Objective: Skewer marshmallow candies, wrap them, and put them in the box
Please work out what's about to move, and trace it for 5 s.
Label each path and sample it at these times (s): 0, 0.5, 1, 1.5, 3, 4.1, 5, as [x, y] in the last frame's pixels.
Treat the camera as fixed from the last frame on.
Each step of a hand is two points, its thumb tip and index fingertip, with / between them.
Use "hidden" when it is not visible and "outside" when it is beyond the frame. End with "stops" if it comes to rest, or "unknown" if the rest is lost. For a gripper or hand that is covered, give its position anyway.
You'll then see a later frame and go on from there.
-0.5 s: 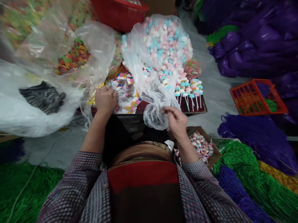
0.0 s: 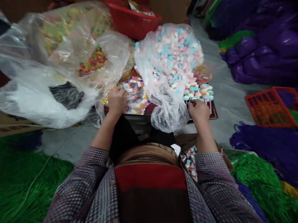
clear printed candy wrapper: [130, 90] [150, 99] [151, 101] [151, 105] [141, 104] [141, 102] [145, 104]
marshmallow candy skewer: hidden hidden hidden hidden [189, 92] [172, 102] [167, 109]
left hand: [125, 93]/[127, 94] [148, 101]/[147, 96] [145, 97]/[141, 101] [146, 98]/[144, 105] [136, 91]/[137, 103] [128, 88]/[133, 101] [135, 88]/[134, 101]
right hand: [188, 102]/[189, 101] [154, 92]/[154, 99] [161, 94]/[162, 106] [160, 101]/[161, 111] [187, 104]/[185, 106] [184, 117]/[183, 119] [187, 119]/[186, 121]

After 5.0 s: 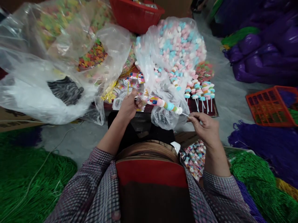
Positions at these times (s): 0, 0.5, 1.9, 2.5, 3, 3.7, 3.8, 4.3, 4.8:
clear printed candy wrapper: [146, 100] [147, 99] [151, 95] [147, 91] [161, 80] [152, 82] [160, 83] [154, 84] [148, 91]
marshmallow candy skewer: [168, 106] [166, 107] [152, 96] [148, 93] [161, 82] [152, 83] [160, 84] [154, 86] [149, 92]
left hand: [136, 84]/[135, 97] [139, 87]/[134, 96] [160, 95]/[160, 103] [155, 89]/[157, 93] [163, 104]/[158, 100] [159, 109]/[155, 113] [158, 111]/[154, 114] [164, 99]/[161, 96] [142, 80]/[148, 78]
right hand: [188, 116]/[186, 118] [187, 117]/[185, 119] [160, 118]/[158, 118] [158, 115]/[154, 117] [161, 112]/[158, 113] [160, 112]/[157, 114] [159, 112]/[156, 114] [158, 113]/[156, 116] [158, 117]/[154, 119]

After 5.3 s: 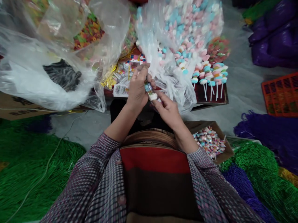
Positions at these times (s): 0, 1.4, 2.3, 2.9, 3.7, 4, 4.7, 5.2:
clear printed candy wrapper: [149, 88] [160, 71] [154, 72] [167, 86] [158, 77] [111, 67] [102, 70] [102, 71]
marshmallow candy skewer: [149, 89] [160, 73] [154, 74] [167, 87] [157, 77] [111, 67] [102, 71] [102, 71]
left hand: [146, 64]/[147, 65] [165, 89]/[162, 95] [167, 80]/[166, 76] [171, 100]/[163, 109] [154, 91]/[153, 96] [117, 77]/[122, 87] [109, 79]/[113, 86] [109, 77]/[113, 86]
right hand: [154, 100]/[152, 90] [161, 100]/[157, 105] [159, 99]/[156, 106] [168, 83]/[162, 78] [149, 84]/[151, 79] [126, 69]/[130, 75] [135, 71]/[134, 72] [133, 71]/[132, 72]

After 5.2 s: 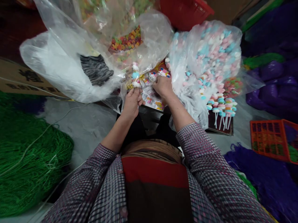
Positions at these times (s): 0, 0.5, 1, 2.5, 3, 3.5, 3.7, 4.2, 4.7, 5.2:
clear printed candy wrapper: [136, 75] [159, 79] [165, 80] [174, 87] [174, 86] [175, 86] [176, 94] [167, 118] [175, 127] [214, 153]
marshmallow candy skewer: [136, 76] [159, 80] [165, 81] [173, 87] [174, 86] [175, 88] [176, 95] [167, 117] [175, 126] [214, 152]
gold twist tie: [154, 82] [153, 92] [156, 91] [168, 99] [168, 100] [169, 101] [173, 102] [173, 103] [182, 110] [216, 145]
left hand: [139, 83]/[140, 91] [155, 90]/[153, 95] unknown
right hand: [156, 81]/[155, 82] [157, 95]/[156, 97] [162, 97]/[159, 99] [171, 99]/[167, 102] [169, 99]/[166, 102] [168, 99]/[168, 104] [171, 100]/[170, 102] [174, 102]/[172, 103] [183, 112]/[183, 113] [214, 144]/[215, 144]

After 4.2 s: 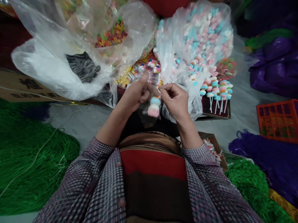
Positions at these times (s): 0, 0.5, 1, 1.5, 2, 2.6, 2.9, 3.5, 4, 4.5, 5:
clear printed candy wrapper: [154, 105] [163, 113] [209, 137] hidden hidden hidden hidden hidden hidden hidden hidden
marshmallow candy skewer: [155, 104] [163, 112] [209, 136] hidden hidden hidden hidden hidden hidden hidden hidden
gold twist tie: [159, 90] [168, 96] [211, 128] hidden hidden hidden hidden hidden hidden hidden hidden
clear printed candy wrapper: hidden hidden hidden hidden [147, 68] [167, 87] [169, 92] [171, 93] [178, 94] [166, 84] [163, 81]
left hand: [149, 69]/[155, 94] [167, 104]/[169, 107] [162, 98]/[168, 99] [147, 69]/[145, 70] [143, 62]/[143, 67] [162, 88]/[164, 86] [169, 90]/[164, 90] [175, 88]/[164, 95] [181, 91]/[170, 93] [165, 72]/[157, 92] [162, 70]/[156, 91]
right hand: [160, 89]/[158, 90] [168, 97]/[170, 99] [208, 128]/[209, 128] [203, 143]/[203, 142] [200, 130]/[196, 128] [172, 78]/[171, 85] [179, 83]/[177, 87] [181, 91]/[179, 98] [192, 89]/[187, 102] [217, 95]/[216, 96] [220, 98]/[213, 101]

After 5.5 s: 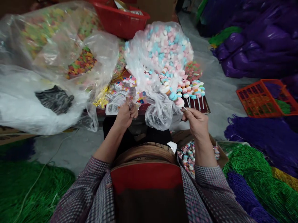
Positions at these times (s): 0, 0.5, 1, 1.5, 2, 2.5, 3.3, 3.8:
clear printed candy wrapper: [136, 100] [139, 106] [137, 104] hidden hidden hidden hidden hidden
marshmallow candy skewer: [172, 96] [163, 101] [192, 83] [199, 85] [197, 87] [198, 90] [197, 93] [186, 85]
left hand: [129, 91]/[129, 108] [136, 100]/[129, 103] [151, 84]/[154, 84] [166, 82]/[163, 82] [166, 76]/[163, 78] [167, 75]/[164, 74] [174, 73]/[171, 74] [178, 70]/[178, 71]
right hand: [183, 110]/[180, 109] [180, 111]/[177, 110] [198, 101]/[194, 101] [203, 103]/[199, 102] [202, 103]/[199, 102] [202, 106]/[199, 105] [202, 109]/[197, 108] [194, 104]/[190, 102]

